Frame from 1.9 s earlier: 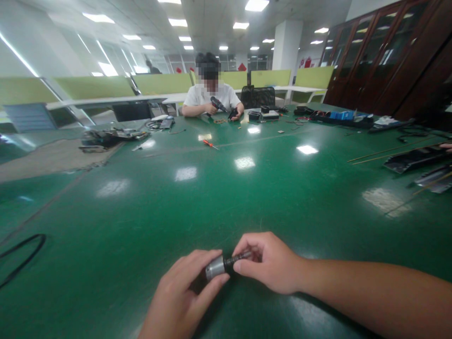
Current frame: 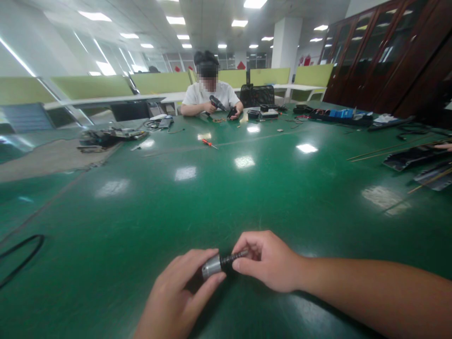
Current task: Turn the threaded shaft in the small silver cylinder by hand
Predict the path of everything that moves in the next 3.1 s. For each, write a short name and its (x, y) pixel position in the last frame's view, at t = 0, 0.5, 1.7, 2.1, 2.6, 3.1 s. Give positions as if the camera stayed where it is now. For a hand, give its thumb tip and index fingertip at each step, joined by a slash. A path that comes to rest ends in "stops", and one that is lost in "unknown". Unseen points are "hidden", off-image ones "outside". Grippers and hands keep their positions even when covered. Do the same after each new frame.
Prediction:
right hand: (234, 268)/(236, 263) (234, 266)/(236, 264) (233, 265)/(237, 267) (233, 259)/(240, 271) (235, 254)/(242, 268) (235, 253)/(243, 267)

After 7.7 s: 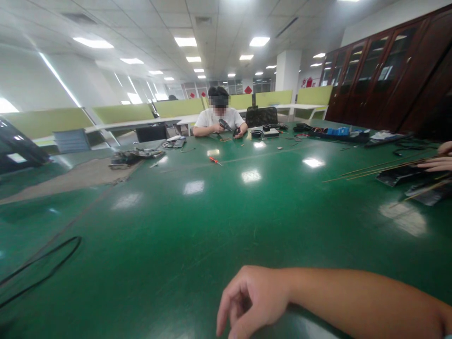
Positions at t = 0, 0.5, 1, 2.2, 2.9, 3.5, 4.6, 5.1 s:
right hand: outside outside (230, 291)/(222, 260) (232, 283)/(228, 272) (229, 282)/(228, 272) (229, 281)/(230, 273) stops

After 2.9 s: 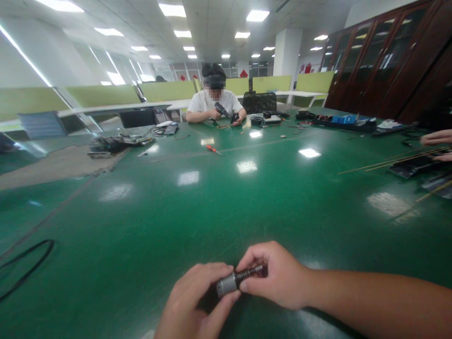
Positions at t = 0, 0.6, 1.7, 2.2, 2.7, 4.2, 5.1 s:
right hand: (239, 292)/(236, 279) (240, 291)/(240, 280) (241, 289)/(241, 280) (241, 290)/(242, 280) (241, 289)/(242, 280) (242, 288)/(244, 278) (242, 284)/(244, 274)

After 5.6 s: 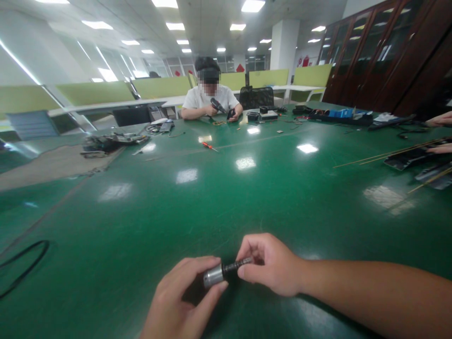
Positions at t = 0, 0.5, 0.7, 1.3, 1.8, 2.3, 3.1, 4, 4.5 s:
small silver cylinder with dark threaded shaft: (220, 273) (217, 273) (217, 273) (215, 271) (213, 271) stops
left hand: (221, 281)/(221, 265) (220, 280)/(219, 265) (219, 280)/(218, 264) (217, 279)/(217, 264) (217, 278)/(215, 264) (215, 279)/(213, 263) stops

